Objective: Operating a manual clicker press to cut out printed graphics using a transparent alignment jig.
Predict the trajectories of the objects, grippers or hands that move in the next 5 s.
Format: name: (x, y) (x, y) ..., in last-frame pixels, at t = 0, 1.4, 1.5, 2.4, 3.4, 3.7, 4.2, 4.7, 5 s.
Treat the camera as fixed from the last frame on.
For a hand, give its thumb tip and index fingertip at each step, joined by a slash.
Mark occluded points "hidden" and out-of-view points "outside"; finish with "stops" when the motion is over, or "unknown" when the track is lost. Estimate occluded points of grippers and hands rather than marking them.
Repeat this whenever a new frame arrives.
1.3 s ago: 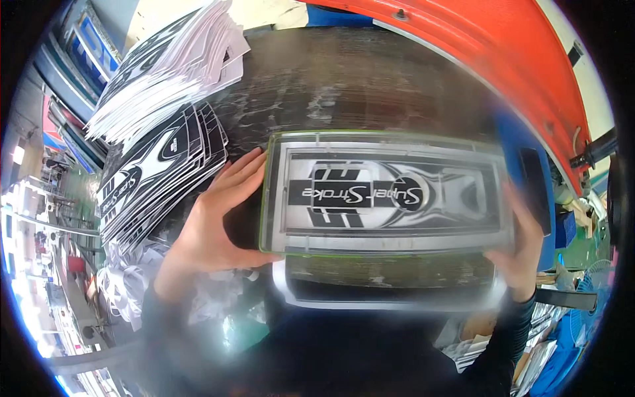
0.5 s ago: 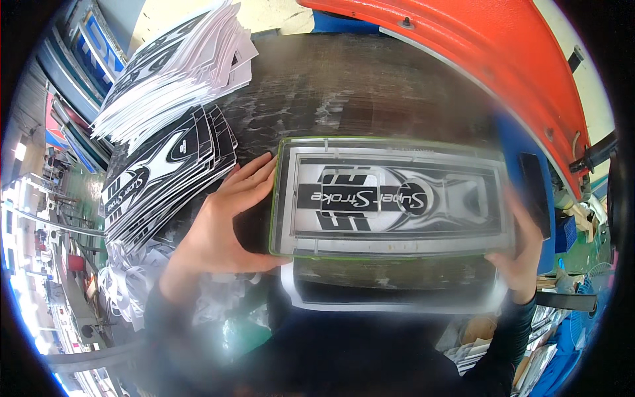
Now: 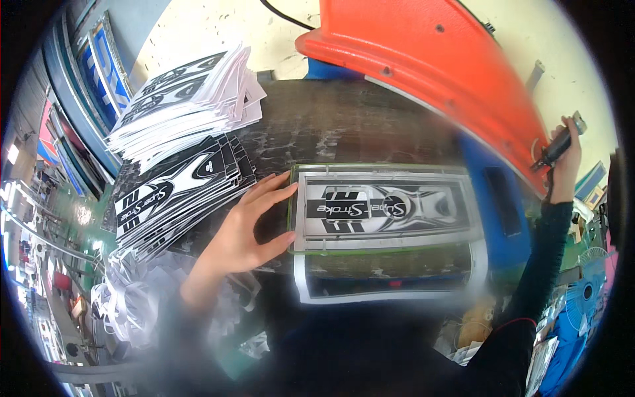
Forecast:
orange press swing head: (437, 65) (437, 151) (415, 149) (387, 152) (452, 100) (459, 81) (458, 80) (446, 83) (446, 83)
left hand: (287, 239)/(293, 185) (334, 217)/(309, 82) (285, 199)/(182, 90) (189, 168)/(111, 142) (300, 256)/(261, 164) (299, 260)/(267, 168) (300, 261)/(277, 171) (300, 268)/(279, 176) (306, 261)/(273, 170)

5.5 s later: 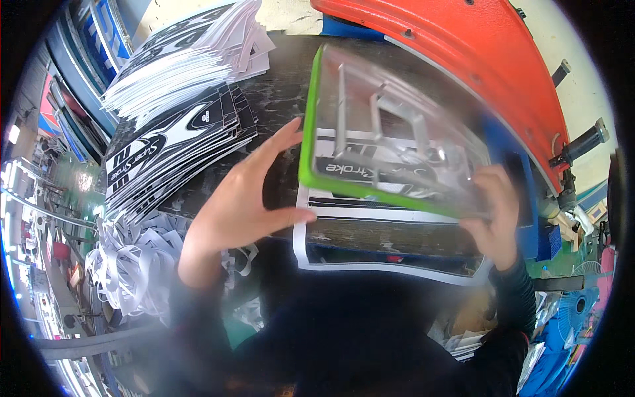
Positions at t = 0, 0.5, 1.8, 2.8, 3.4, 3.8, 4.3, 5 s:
transparent green-edged cutting jig: (392, 139) (522, 103) (553, 153) (555, 138) (583, 149) (594, 177) (558, 136) (407, 178)
white printed sheet: (387, 217) (387, 217) (249, 250) hidden hidden hidden hidden hidden
black SuperStroke cutout: (387, 174) (392, 165) (181, 123) stops
white printed sheet: (174, 42) (174, 42) (174, 42) (193, 26) (191, 11) (397, 114) (405, 160) (399, 157)
left hand: (307, 218)/(299, 125) (315, 145)/(308, 132) (121, 185)/(124, 173) (162, 51)/(162, 45) (152, 39)/(148, 37) (346, 162)/(382, 130) (401, 236)/(426, 198) (289, 218)/(308, 137)
right hand: (452, 227)/(475, 182) (519, 203)/(500, 163) (543, 212)/(535, 181) (531, 228)/(522, 202) (547, 239)/(537, 210) (560, 251)/(549, 215) (536, 218)/(534, 193) (445, 237)/(471, 198)

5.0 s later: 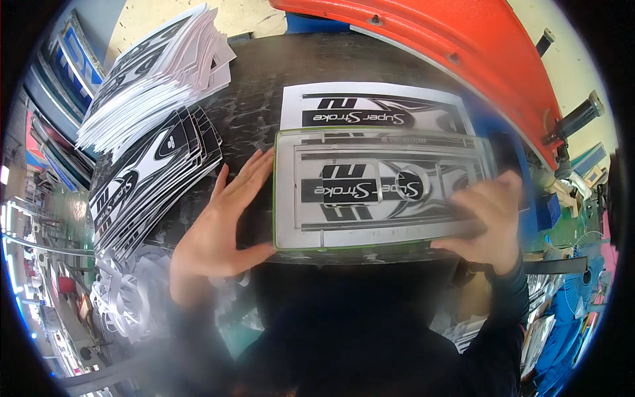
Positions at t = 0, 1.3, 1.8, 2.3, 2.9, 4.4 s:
transparent green-edged cutting jig: (387, 191) (389, 194) (408, 192) (411, 188) (412, 187) (389, 192)
left hand: (269, 244)/(274, 158) (278, 255)/(284, 164) (296, 256)/(266, 167) unknown
right hand: (435, 242)/(460, 200) (439, 244)/(463, 202) (459, 243)/(489, 171) (456, 242)/(485, 167) (455, 243)/(483, 168) (472, 242)/(491, 175)

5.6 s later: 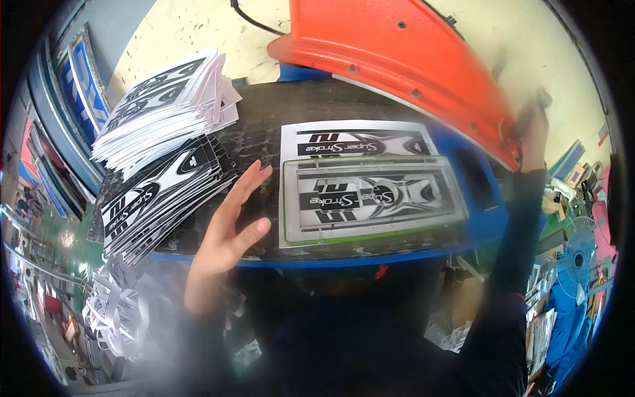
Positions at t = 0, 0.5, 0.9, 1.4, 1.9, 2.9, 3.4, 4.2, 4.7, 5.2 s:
transparent green-edged cutting jig: (372, 199) (372, 199) (372, 199) (372, 199) (372, 199) (372, 199) (372, 199) (372, 199) (370, 203) (376, 153)
orange press swing head: (417, 60) (422, 74) (404, 95) (379, 145) (374, 146) (410, 120) (417, 86) (412, 75) (415, 80) (415, 80)
left hand: (272, 229)/(257, 166) (292, 231)/(268, 156) (392, 220)/(438, 126) (216, 130)/(153, 78) (180, 154)/(126, 125) (308, 251)/(247, 155) (293, 243)/(264, 175) (271, 238)/(279, 188) (275, 238)/(271, 183) (307, 193)/(304, 157)
right hand: (526, 95)/(525, 99) (524, 116)/(517, 117) (489, 177)/(496, 113) (520, 116)/(545, 101) (512, 126)/(538, 113) (539, 107)/(558, 95) (560, 131)/(530, 114) (499, 118)/(519, 112) (412, 241)/(423, 202) (435, 220)/(442, 184)

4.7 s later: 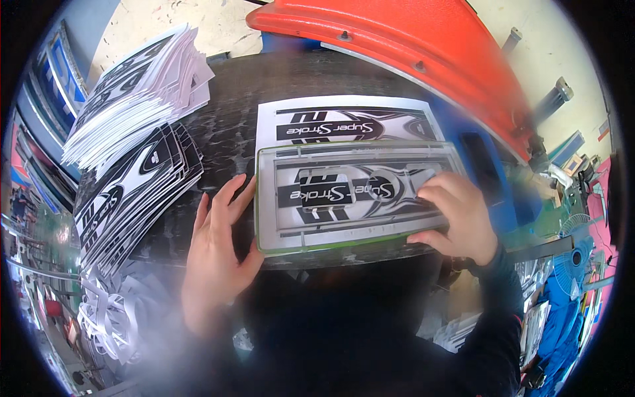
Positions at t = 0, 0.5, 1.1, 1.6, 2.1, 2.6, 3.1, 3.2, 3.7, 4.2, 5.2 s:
transparent green-edged cutting jig: (362, 197) (371, 136) (475, 88) (499, 87) (519, 95) (369, 156) (359, 184) (359, 185) (355, 188) (360, 190) (377, 187)
white printed sheet: (355, 159) (355, 159) (355, 159) (355, 159) (363, 200) (362, 229) stops
black SuperStroke cutout: hidden (360, 195) (175, 105) (125, 178) stops
left hand: (253, 237)/(243, 178) (287, 186)/(282, 142) (77, 163)/(81, 156) (169, 141)/(154, 104) (353, 242)/(353, 179) (265, 232)/(266, 173) (266, 254)/(256, 167) (265, 254)/(255, 169) (263, 256)/(254, 171) (256, 258)/(245, 173) (265, 254)/(238, 175)
right hand: (411, 240)/(425, 196) (438, 221)/(449, 176) (493, 203)/(471, 164) (500, 197)/(487, 159) (517, 214)/(523, 175) (422, 218)/(444, 172) (407, 234)/(424, 191) (406, 235)/(422, 192) unknown

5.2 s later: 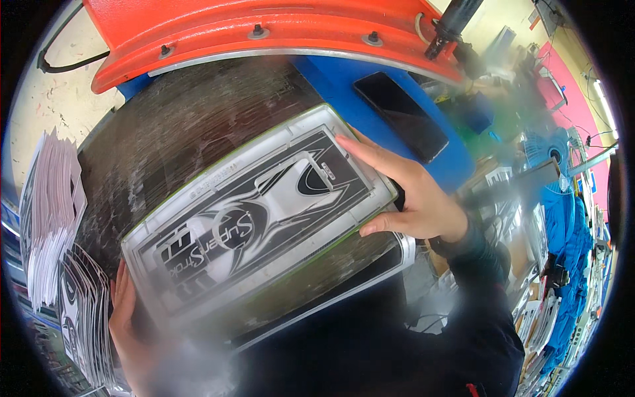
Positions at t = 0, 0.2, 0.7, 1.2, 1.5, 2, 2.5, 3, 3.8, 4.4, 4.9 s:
transparent green-edged cutting jig: (260, 218) (260, 218) (259, 219) (253, 219) (238, 235) (239, 230) (230, 236) (230, 236) (230, 236) hidden hidden
orange press swing head: (268, 25) (268, 25) (268, 25) (268, 25) (268, 25) (268, 25) (268, 25) outside (345, 18) (265, 109) (232, 135)
left hand: (189, 337)/(136, 265) (187, 336)/(136, 265) (186, 335)/(132, 266) (188, 335)/(130, 269) (195, 336)/(142, 262) (197, 336)/(141, 263) (178, 323)/(139, 263) (143, 321)/(111, 270) unknown

